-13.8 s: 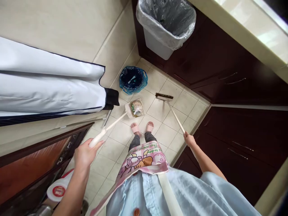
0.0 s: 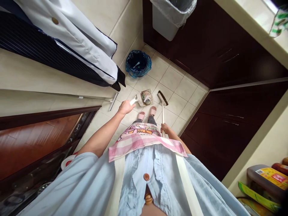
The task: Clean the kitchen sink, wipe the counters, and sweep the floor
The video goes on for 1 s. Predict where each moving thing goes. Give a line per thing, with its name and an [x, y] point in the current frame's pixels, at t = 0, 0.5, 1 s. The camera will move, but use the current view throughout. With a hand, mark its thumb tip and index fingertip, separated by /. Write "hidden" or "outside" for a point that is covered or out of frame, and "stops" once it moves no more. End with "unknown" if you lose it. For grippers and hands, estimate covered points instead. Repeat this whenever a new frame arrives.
broom with white handle: hidden [179, 99] [170, 102]
left hand: [134, 105]/[132, 103] [136, 110]/[133, 110] [135, 112]/[133, 113]

